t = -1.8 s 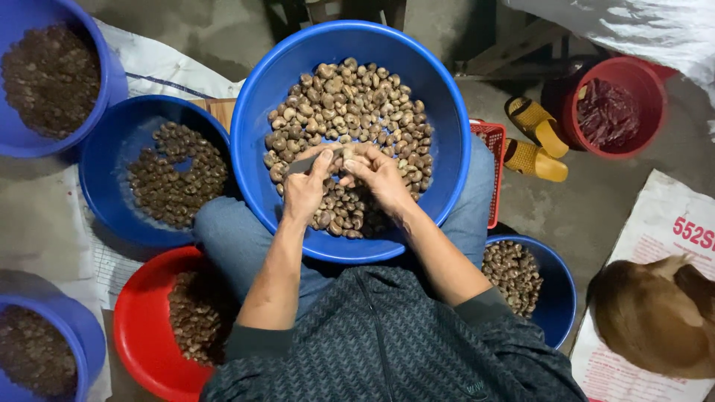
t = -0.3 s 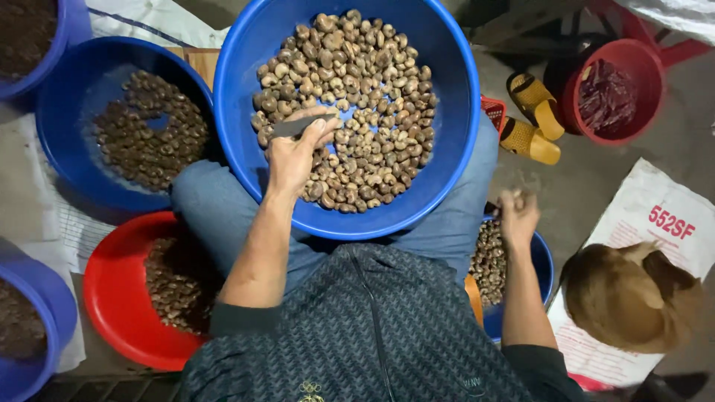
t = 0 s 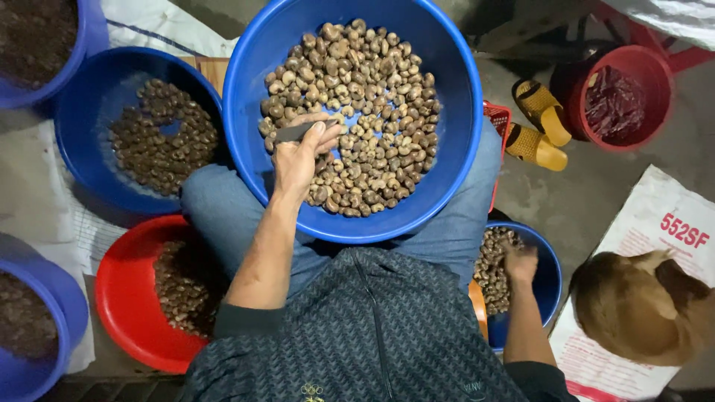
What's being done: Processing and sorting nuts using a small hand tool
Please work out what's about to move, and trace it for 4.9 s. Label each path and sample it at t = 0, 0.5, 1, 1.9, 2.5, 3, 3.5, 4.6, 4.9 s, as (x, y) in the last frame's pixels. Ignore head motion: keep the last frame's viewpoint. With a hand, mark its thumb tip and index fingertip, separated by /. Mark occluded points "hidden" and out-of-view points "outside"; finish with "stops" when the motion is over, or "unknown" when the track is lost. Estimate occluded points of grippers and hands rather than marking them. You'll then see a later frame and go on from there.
small dark blade: (296, 133) (295, 135) (298, 135) (303, 142) (298, 142) (307, 147) (297, 142) (292, 141) (297, 145)
left hand: (320, 124)/(324, 116) (318, 125)/(323, 115) (322, 126)/(326, 119) (331, 134)/(338, 128) (336, 132)/(341, 128) (336, 136)/(345, 132) (330, 131)/(337, 125) (321, 130)/(329, 123) (331, 135)/(338, 129)
right hand: (503, 244)/(521, 247) (359, 150)/(353, 125) (354, 149)/(353, 139) (347, 138)/(342, 123) (349, 141)/(349, 128) (342, 150)/(351, 128) (342, 146)/(348, 121) (342, 142)/(343, 129) (346, 140)/(347, 126)

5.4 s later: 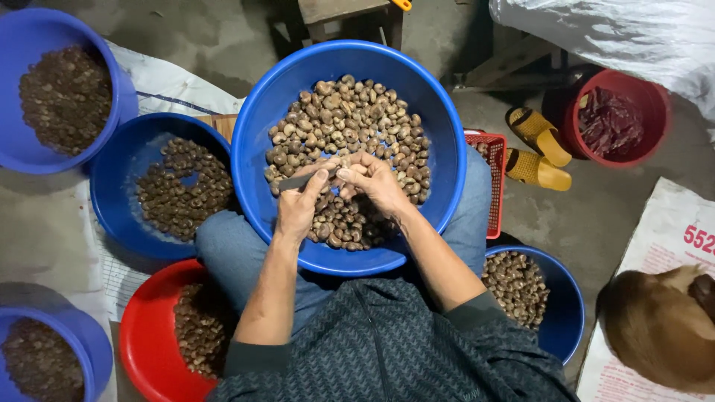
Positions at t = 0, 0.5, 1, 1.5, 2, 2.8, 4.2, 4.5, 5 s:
left hand: (325, 170)/(332, 165) (325, 173)/(331, 166) (312, 165)/(318, 159) (316, 162)/(322, 157) (321, 165)/(325, 158) (322, 165)/(325, 159) (322, 171)/(330, 165) (319, 167)/(329, 160) (322, 166)/(331, 159)
right hand: (342, 173)/(342, 163) (345, 172)/(344, 164) (399, 156)/(402, 147) (498, 257)/(508, 259) (523, 192)/(532, 183) (352, 175)/(348, 163) (342, 168)/(338, 160) stops

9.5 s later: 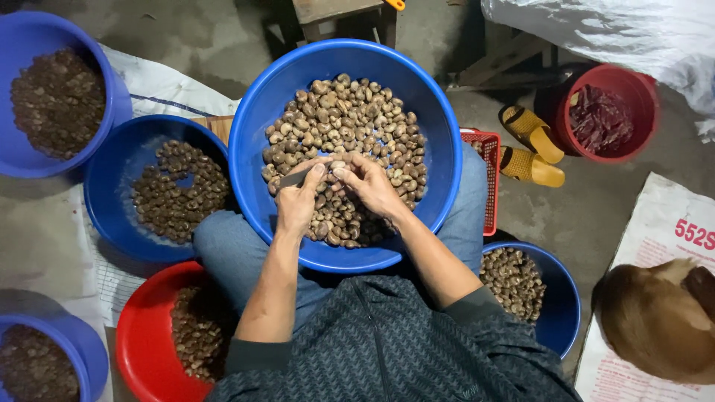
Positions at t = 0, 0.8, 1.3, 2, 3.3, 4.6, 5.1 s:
brown cashew nut: (337, 166) (337, 169) (336, 170) (351, 162) hidden hidden hidden
left hand: (323, 163)/(326, 158) (328, 166)/(329, 161) (329, 169)/(333, 165) (316, 166)/(321, 159) (302, 157)/(306, 152) (315, 165)/(317, 159) (318, 162)/(322, 158)
right hand: (338, 172)/(333, 156) (337, 177)/(333, 158) (340, 177)/(338, 160) (347, 170)/(350, 152) (345, 183)/(335, 165) (335, 184)/(334, 180) (334, 166)/(334, 159)

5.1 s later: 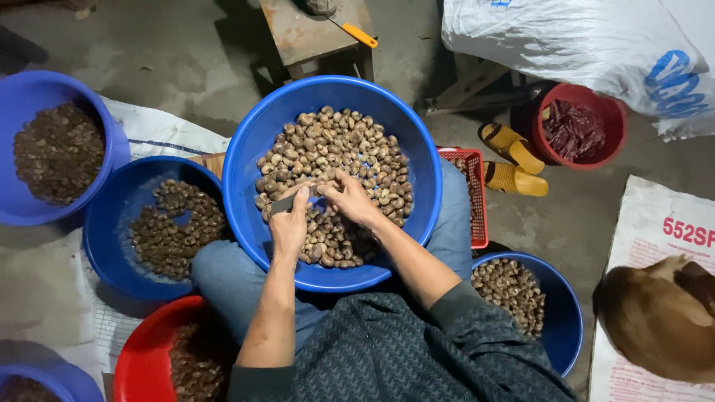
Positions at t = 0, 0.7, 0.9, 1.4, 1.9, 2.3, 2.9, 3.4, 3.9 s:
right hand: (322, 189)/(322, 183) (317, 200)/(313, 184) (318, 196)/(311, 182) (318, 198)/(311, 186) (319, 199)/(312, 181) stops

